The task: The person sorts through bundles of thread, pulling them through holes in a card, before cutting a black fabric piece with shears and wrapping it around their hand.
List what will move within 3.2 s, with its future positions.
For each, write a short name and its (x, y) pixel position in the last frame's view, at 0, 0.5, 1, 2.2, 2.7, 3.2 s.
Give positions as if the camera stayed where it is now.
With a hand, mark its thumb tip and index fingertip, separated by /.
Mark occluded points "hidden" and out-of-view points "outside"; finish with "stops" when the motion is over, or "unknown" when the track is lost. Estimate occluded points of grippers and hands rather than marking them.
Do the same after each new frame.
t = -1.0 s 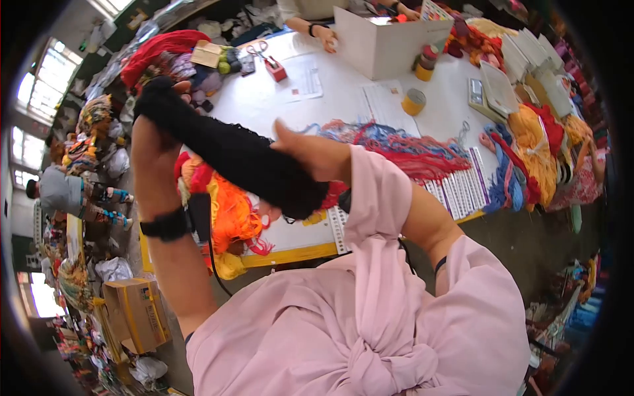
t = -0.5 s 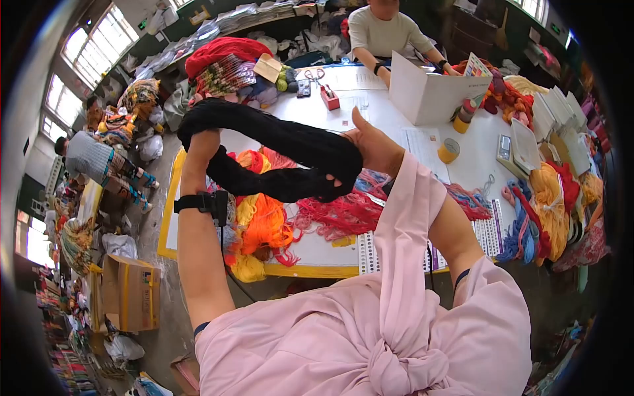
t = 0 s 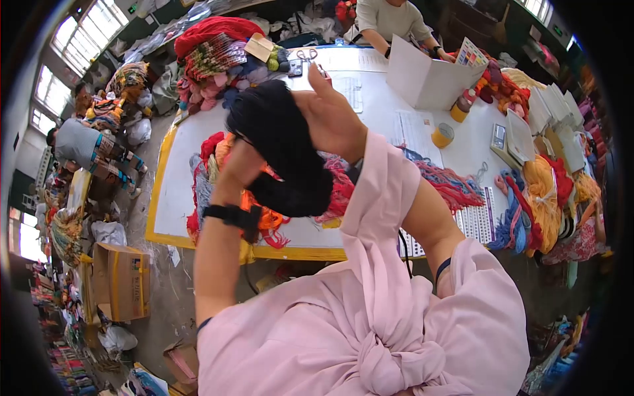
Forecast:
black yarn hank: (280, 144) (270, 159) (273, 167) (321, 185) (325, 177) (306, 171)
left hand: (263, 137)/(273, 126) (256, 120)/(279, 119) (251, 134)/(270, 130) (140, 225)/(165, 199) (348, 242)/(350, 238) (308, 184)/(305, 175)
right hand: (314, 66)/(263, 103) (288, 129)/(262, 156) (296, 130)/(263, 165) (318, 150)/(308, 160) (337, 139)/(314, 152) (305, 171)/(311, 189)

